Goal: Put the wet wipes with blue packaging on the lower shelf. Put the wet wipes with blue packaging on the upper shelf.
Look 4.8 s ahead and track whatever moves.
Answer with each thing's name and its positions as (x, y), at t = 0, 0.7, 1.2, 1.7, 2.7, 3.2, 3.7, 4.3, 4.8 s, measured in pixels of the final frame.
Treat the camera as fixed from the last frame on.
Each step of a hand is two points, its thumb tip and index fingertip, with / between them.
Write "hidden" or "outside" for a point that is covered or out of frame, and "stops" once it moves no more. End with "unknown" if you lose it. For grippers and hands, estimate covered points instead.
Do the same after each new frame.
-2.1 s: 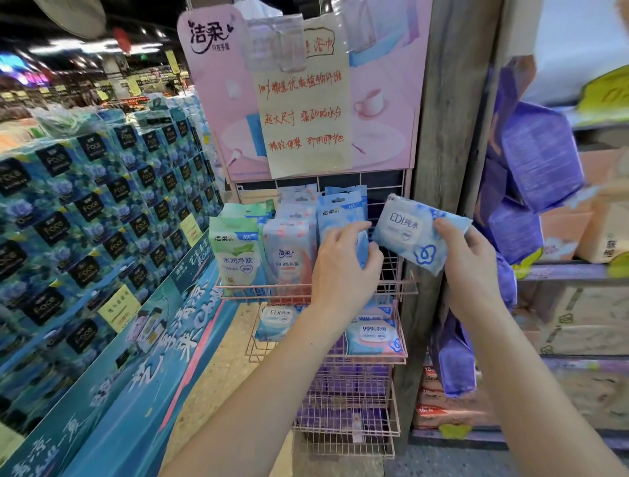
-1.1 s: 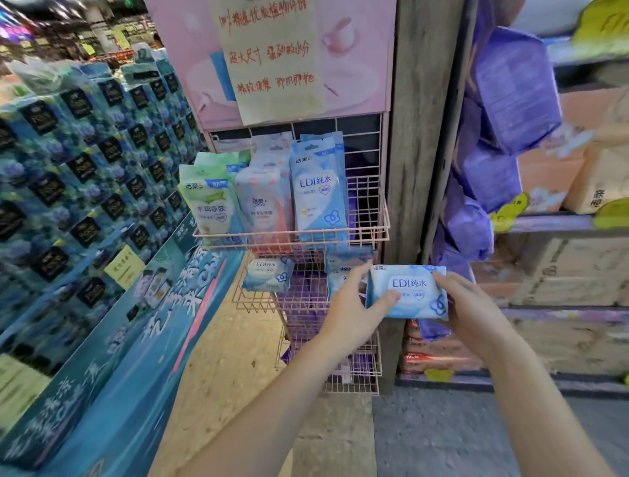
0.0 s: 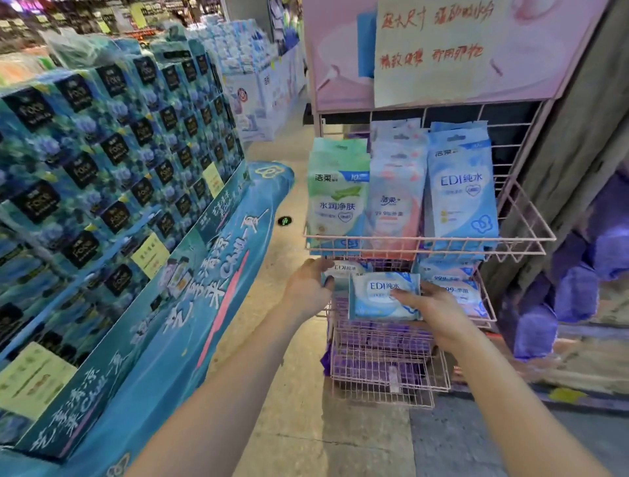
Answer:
flat light-blue EDI wet wipes pack: (384, 295) (378, 302) (376, 301) (365, 292) (353, 288) (350, 291) (359, 295) (333, 288) (333, 288)
left hand: (331, 278)/(331, 268) (348, 291)/(344, 265) (342, 279)/(332, 266) (342, 274)/(334, 247) (347, 299)/(329, 276) (339, 294)/(328, 277) (369, 293)/(363, 276) (459, 259)/(439, 228) (458, 214)/(442, 190)
right hand: (390, 294)/(396, 285) (379, 300)/(388, 293) (379, 299)/(388, 293) (369, 284)/(380, 282) (354, 288)/(371, 295) (360, 292)/(366, 296) (396, 288)/(400, 269) (514, 237)/(529, 202) (455, 207)/(472, 178)

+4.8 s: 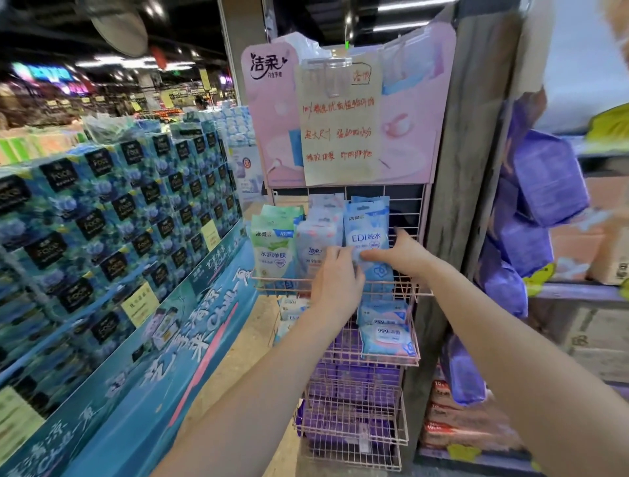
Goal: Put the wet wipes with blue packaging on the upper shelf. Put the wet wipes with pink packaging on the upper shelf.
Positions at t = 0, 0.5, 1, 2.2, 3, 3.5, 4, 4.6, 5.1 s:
bunch of blue hang-tab wet wipes packs: (369, 244) (368, 249) (371, 240) (404, 249) stops
left hand: (361, 262)/(353, 245) (361, 267)/(347, 239) (365, 261)/(351, 230) (408, 275)/(368, 229) (420, 266)/(406, 223) (418, 273)/(385, 224) (424, 269)/(391, 225) (330, 254)/(322, 238) (311, 252)/(307, 241)
right hand: (361, 258)/(382, 236) (356, 269)/(370, 242) (364, 266)/(372, 234) (398, 261)/(406, 226) (407, 251)/(413, 234) (406, 254)/(414, 230) (402, 258)/(409, 237) (341, 253)/(352, 215) (312, 261)/(335, 232)

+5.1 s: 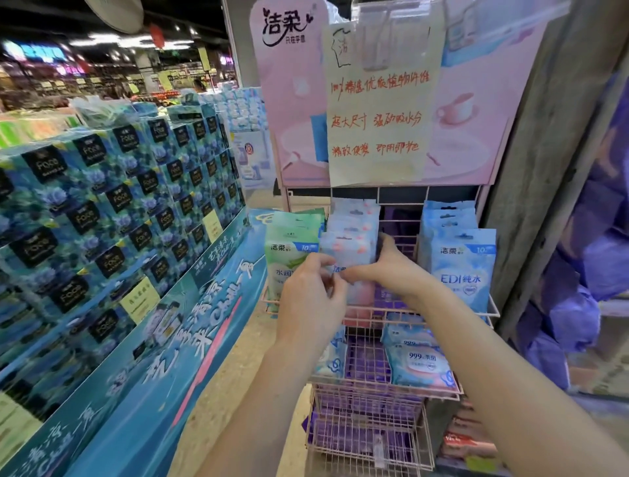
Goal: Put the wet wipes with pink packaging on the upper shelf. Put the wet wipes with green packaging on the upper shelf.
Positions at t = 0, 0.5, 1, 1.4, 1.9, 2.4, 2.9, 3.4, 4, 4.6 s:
bunch of pink wet wipes packs: (349, 258) (358, 255) (383, 246) (379, 259) (377, 269) stops
left hand: (339, 272)/(334, 258) (343, 273)/(335, 255) (379, 289)/(341, 236) (391, 289)/(358, 228) (394, 293)/(343, 239) (398, 288)/(356, 236) (390, 286)/(338, 232) (264, 262)/(241, 224) (292, 271)/(290, 249) (293, 269)/(290, 231)
right hand: (340, 282)/(364, 241) (345, 274)/(371, 234) (373, 265)/(388, 216) (381, 283)/(367, 234) (381, 280)/(373, 244) (375, 275)/(367, 241) (376, 264)/(385, 226) (312, 283)/(315, 235) (297, 286)/(311, 246) (300, 280)/(316, 229)

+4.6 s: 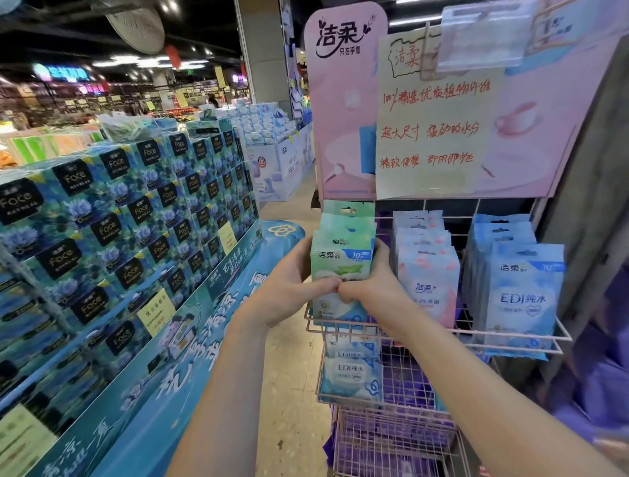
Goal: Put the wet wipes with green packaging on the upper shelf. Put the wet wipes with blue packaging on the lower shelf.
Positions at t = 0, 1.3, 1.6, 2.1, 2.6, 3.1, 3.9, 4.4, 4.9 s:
bunch of green wet wipes packs: (342, 269) (338, 277) stops
left hand: (338, 285)/(333, 245) (341, 315)/(330, 261) (348, 309)/(327, 256) (350, 304)/(330, 253) (343, 301)/(317, 256) (349, 299)/(329, 252) (359, 387)/(355, 357) (399, 400)/(392, 365) (412, 402)/(399, 364)
right hand: (346, 297)/(360, 243) (342, 299)/(343, 257) (340, 296)/(345, 254) (345, 290)/(355, 255) (361, 311)/(361, 264) (346, 301)/(349, 248) (371, 383)/(368, 374) (403, 367)/(404, 360) (436, 391)/(431, 366)

